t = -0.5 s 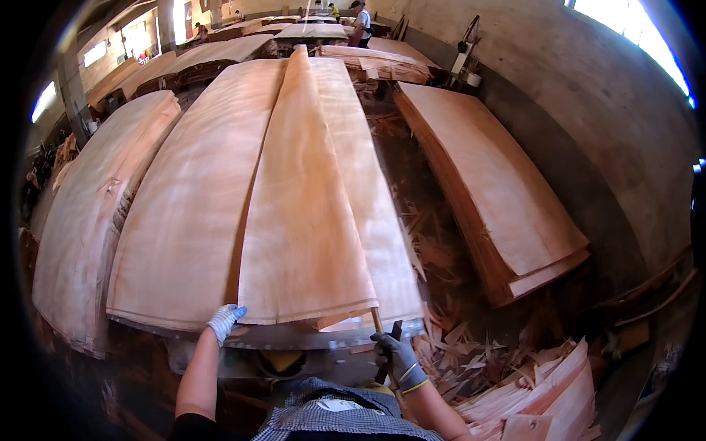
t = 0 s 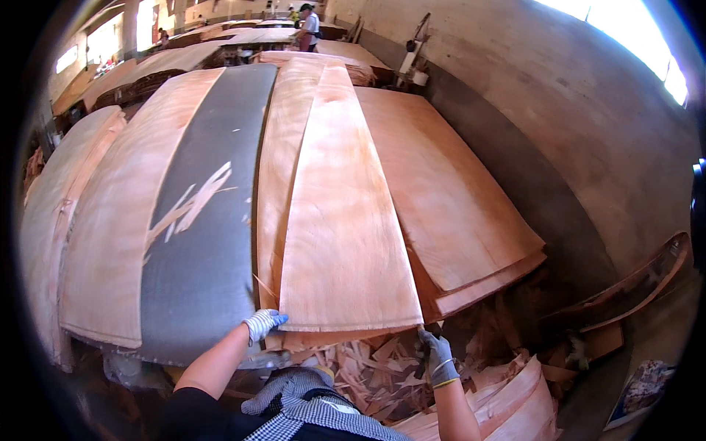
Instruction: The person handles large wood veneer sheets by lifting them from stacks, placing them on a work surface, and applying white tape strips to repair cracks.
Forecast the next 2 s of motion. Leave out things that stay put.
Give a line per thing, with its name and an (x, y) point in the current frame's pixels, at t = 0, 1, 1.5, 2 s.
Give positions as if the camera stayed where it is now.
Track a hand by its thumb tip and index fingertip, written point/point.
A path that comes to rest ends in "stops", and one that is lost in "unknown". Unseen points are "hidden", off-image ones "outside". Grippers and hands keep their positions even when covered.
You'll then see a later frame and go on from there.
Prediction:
large wood veneer sheet: (331, 204) (471, 187) (481, 183) (461, 196)
black knife: (426, 344) (555, 254) (567, 230) (538, 251)
left hand: (288, 318)/(288, 322) (422, 271)/(414, 279) (445, 287)/(444, 290) (439, 289)/(435, 291)
right hand: (423, 333)/(422, 335) (552, 247)/(554, 253) (561, 227)/(563, 231) (536, 246)/(538, 249)

